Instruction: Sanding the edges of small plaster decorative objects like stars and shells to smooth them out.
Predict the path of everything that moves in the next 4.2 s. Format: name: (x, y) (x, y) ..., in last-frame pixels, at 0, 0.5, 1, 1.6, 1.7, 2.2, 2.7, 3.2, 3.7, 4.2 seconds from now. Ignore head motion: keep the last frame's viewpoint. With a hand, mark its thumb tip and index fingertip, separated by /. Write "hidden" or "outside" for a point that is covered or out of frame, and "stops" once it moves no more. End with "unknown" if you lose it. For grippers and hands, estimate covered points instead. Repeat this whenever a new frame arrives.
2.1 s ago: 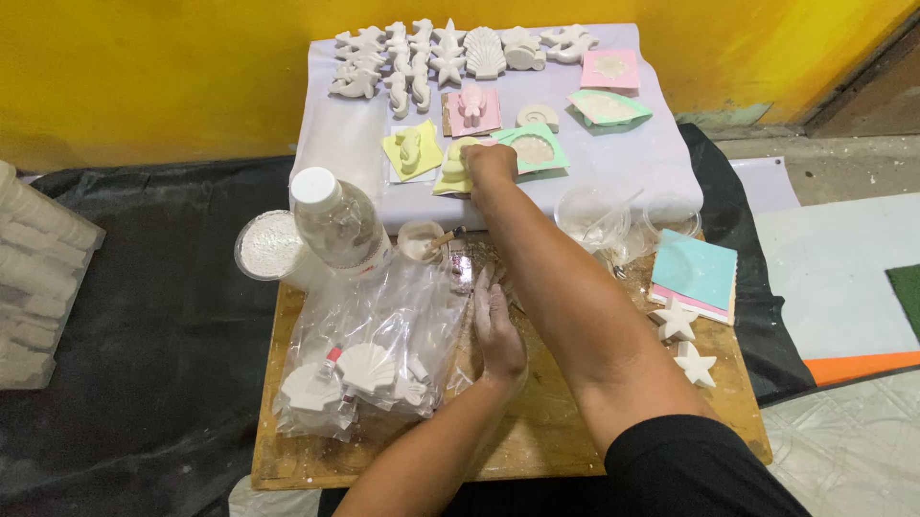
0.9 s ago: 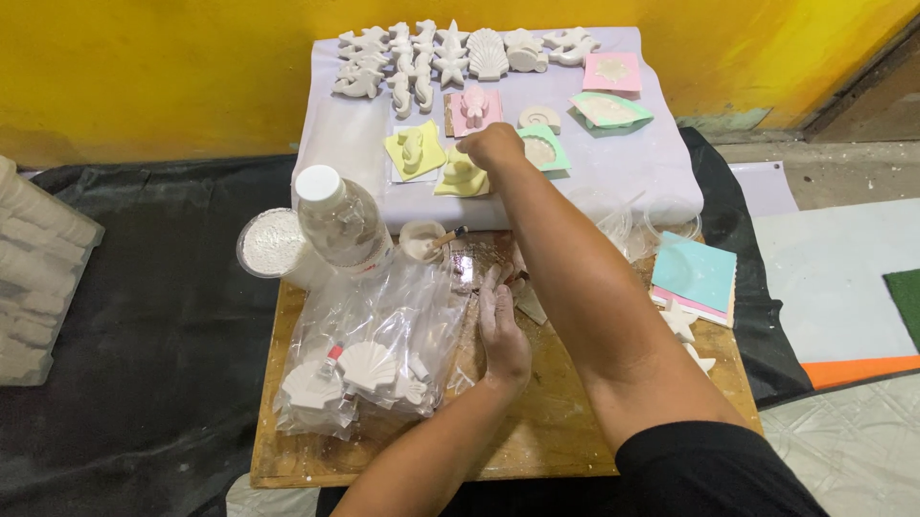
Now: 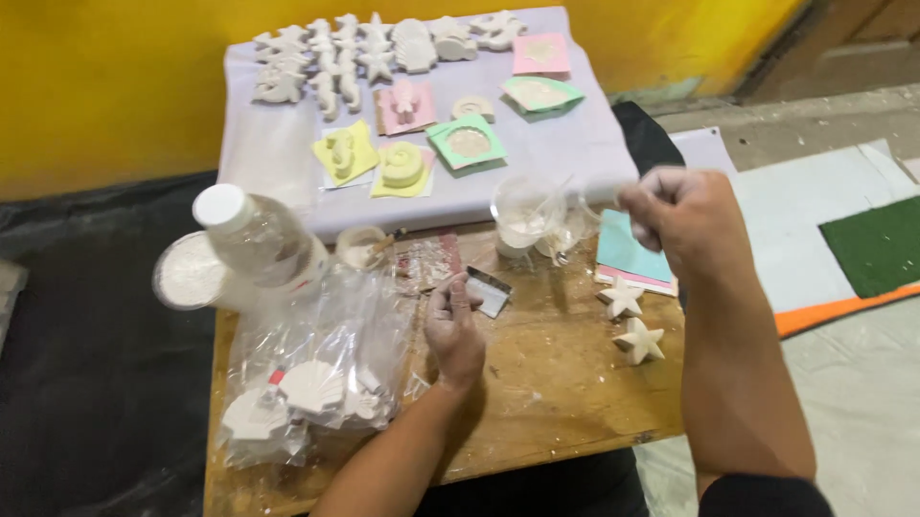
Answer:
blue paper square: (630, 246) (630, 246) (634, 243) (550, 262) (476, 290) (440, 281) (439, 283) (438, 284) (441, 286) (423, 306)
green scallop shell mold: (466, 142) (466, 142) (466, 142) (466, 142) (466, 142) (466, 142) (466, 142) (466, 133) (448, 89) (466, 265)
left hand: (456, 284)/(466, 277) (468, 286)/(480, 291) (475, 279)/(484, 283) (472, 316)/(484, 267) (471, 334)/(462, 311) (431, 287)/(439, 284) (423, 280)/(436, 307) (423, 278)/(438, 304) (430, 300)/(460, 341) (421, 317)/(388, 279)
right hand: (614, 187)/(635, 222) (629, 248)/(655, 208) (640, 229)/(650, 225) (588, 238)/(593, 234) (507, 274)/(497, 261) (473, 112)/(477, 102) (476, 139)/(486, 133) (480, 129)/(487, 136) (482, 63)/(471, 89) (504, 244)/(490, 238)

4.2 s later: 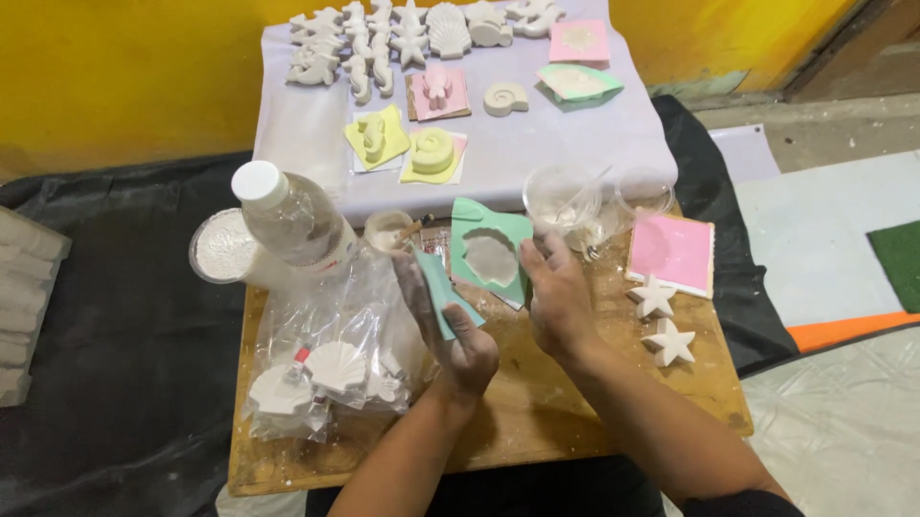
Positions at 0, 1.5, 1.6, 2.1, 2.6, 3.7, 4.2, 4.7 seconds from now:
blue paper square: (446, 293) (501, 275) (501, 275) (505, 273) (508, 263) (488, 265) (499, 273) (504, 271)
green scallop shell mold: (490, 254) (503, 264) (503, 264) (505, 265) (506, 260) (499, 265) (506, 275) (511, 273)
left hand: (443, 304)/(412, 264) (492, 266)/(466, 248) (492, 267)/(467, 252) (484, 256)/(448, 249) (546, 302)/(513, 251) (459, 276)/(485, 256) (470, 278)/(495, 258) (464, 281)/(487, 267)
right hand: (530, 235)/(516, 228) (543, 256)/(524, 251) (540, 252)/(520, 247) (511, 261)/(516, 254) (530, 258)/(521, 252) (554, 261)/(557, 249) (534, 250)/(533, 248) (532, 248)/(526, 250)

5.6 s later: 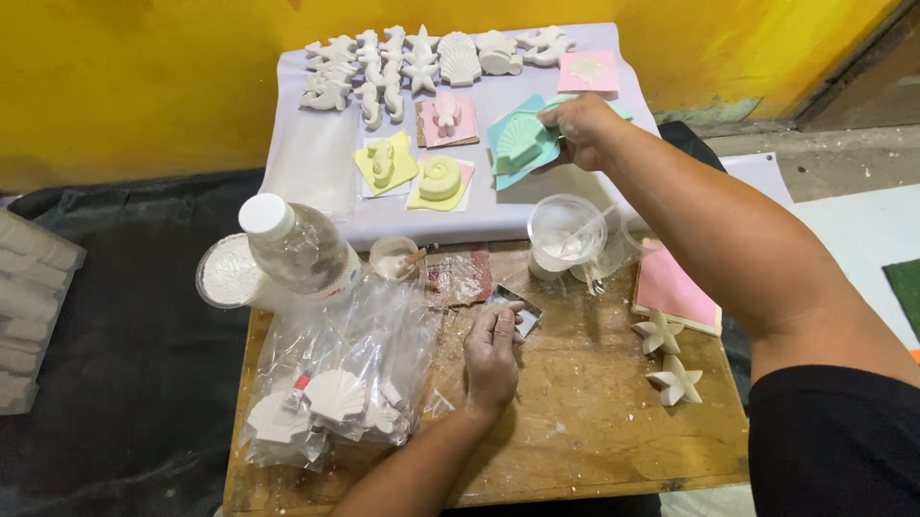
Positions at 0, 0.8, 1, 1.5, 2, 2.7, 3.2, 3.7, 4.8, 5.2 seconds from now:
blue paper square: (523, 142) (516, 177) stops
green scallop shell mold: (523, 142) (519, 173) stops
pink paper square: (677, 287) (677, 287) (677, 287) (677, 287) (677, 287) (683, 286) (708, 280) (602, 334) (497, 299) (500, 298)
green dolphin mold: (611, 111) (611, 111) (611, 111) (611, 111) (611, 111) (611, 111) (611, 111) (611, 111) (611, 111) (589, 112)
left hand: (506, 316)/(521, 306) (516, 317)/(532, 312) (512, 319)/(526, 311) (532, 316)/(540, 314) (533, 319)/(535, 319) (532, 321)/(533, 320) (540, 322)/(543, 324) (538, 374)/(553, 320) (490, 309)/(493, 304) (490, 306)/(493, 302)
right hand: (536, 115)/(536, 124) (543, 140)/(549, 138) (588, 114)/(582, 112) (700, 253)/(704, 240) (652, 306)/(668, 253) (656, 299)/(669, 251) (696, 251)/(705, 245) (618, 288)/(629, 282) (606, 95)/(618, 113) (584, 102)/(598, 114)

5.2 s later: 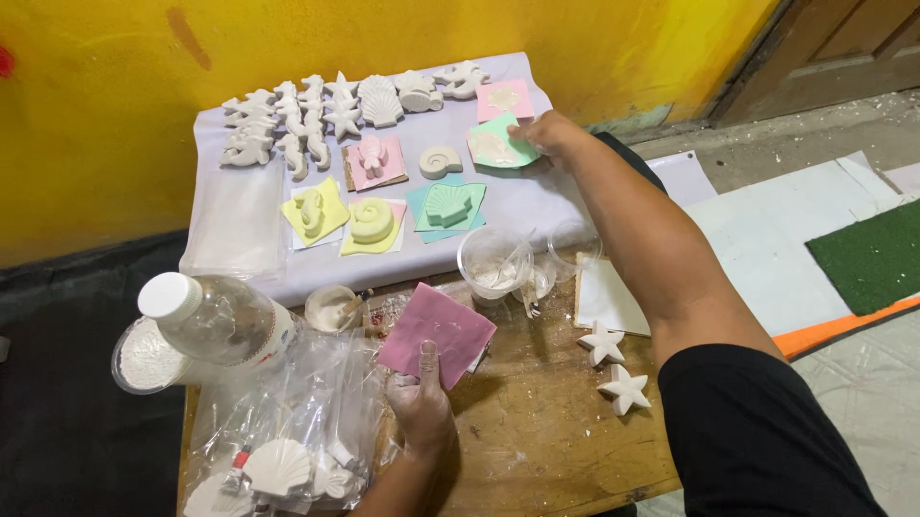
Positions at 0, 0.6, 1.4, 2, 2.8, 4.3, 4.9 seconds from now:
pink paper square: (436, 336) (438, 335) (388, 335) (371, 343) (422, 329) (441, 330) (531, 237)
green dolphin mold: (502, 142) (507, 141) (521, 148) (435, 332) (445, 314) (453, 329) (553, 233)
left hand: (430, 344)/(434, 339) (434, 345)/(440, 377) (396, 374)/(421, 369) (393, 374)/(364, 338) (452, 366)/(446, 317) (435, 372)/(409, 325) (435, 413)/(375, 359)
right hand: (502, 129)/(518, 138) (506, 124)/(516, 128) (560, 122)/(511, 113) (462, 313)/(445, 295) (460, 318)/(455, 306) (449, 333)/(447, 316) (565, 238)/(553, 206)

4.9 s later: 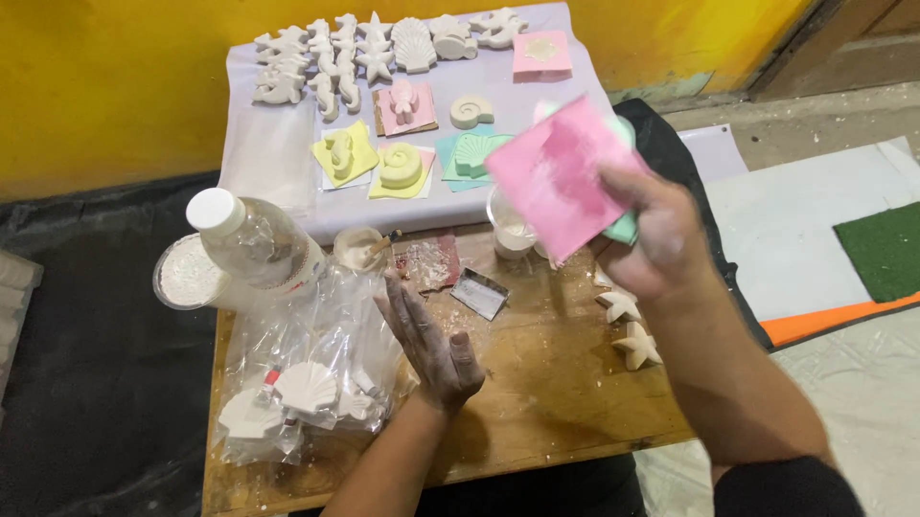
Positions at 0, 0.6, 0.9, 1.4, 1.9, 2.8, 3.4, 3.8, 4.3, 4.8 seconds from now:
pink paper square: (565, 177) (558, 141) (556, 127) (552, 108) (564, 109) stops
green dolphin mold: (589, 172) (541, 124) (525, 108) (533, 110) stops
white paper square: (638, 255) (638, 255) (638, 255) (638, 255) (638, 255) (638, 255) (642, 256) (651, 243) (569, 319) (429, 238)
left hand: (461, 334)/(406, 281) (477, 315)/(433, 263) (482, 315)/(441, 264) (490, 317)/(447, 267) (491, 315)/(452, 264) (585, 316)/(582, 297) (582, 321)/(583, 301) (575, 319)/(580, 300) (557, 320)/(547, 339) (421, 255)/(429, 251)
right hand: (604, 171)/(593, 143) (534, 82)/(557, 83) (516, 126)/(508, 103) (537, 124)/(524, 101) (600, 95)/(578, 70) (622, 265)/(639, 223) (620, 264)/(635, 222) (653, 236)/(658, 228) (556, 298)/(562, 285) (566, 34)/(573, 32)

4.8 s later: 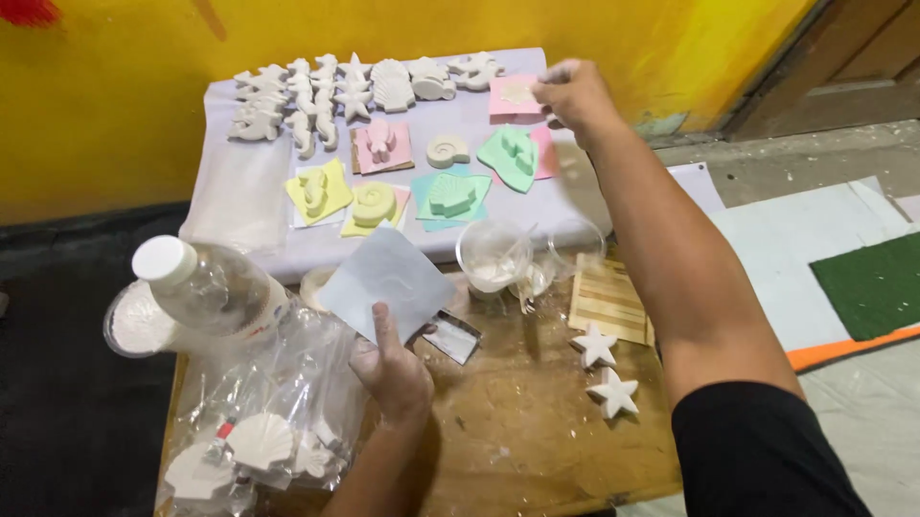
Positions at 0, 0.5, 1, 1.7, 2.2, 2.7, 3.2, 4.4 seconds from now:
white paper square: (387, 289) (399, 292) (388, 281) (375, 273) (366, 285) (369, 286) (393, 300) (427, 292)
pink starfish mold: (517, 95) (513, 92) (524, 76) (456, 269) (449, 285) (450, 284) (446, 282) hidden
left hand: (378, 307)/(389, 301) (379, 318)/(387, 324) (381, 315)/(396, 313) (406, 329)/(375, 304) (364, 313)/(369, 319) (383, 306)/(375, 299) (401, 329)/(381, 280) (463, 332)/(433, 285)
right hand: (530, 87)/(536, 85) (526, 87)/(536, 97) (546, 72)/(543, 72) (502, 273)/(489, 245) (488, 303)/(480, 262) (499, 301)/(483, 262) (476, 305)/(480, 265) (466, 330)/(461, 299)

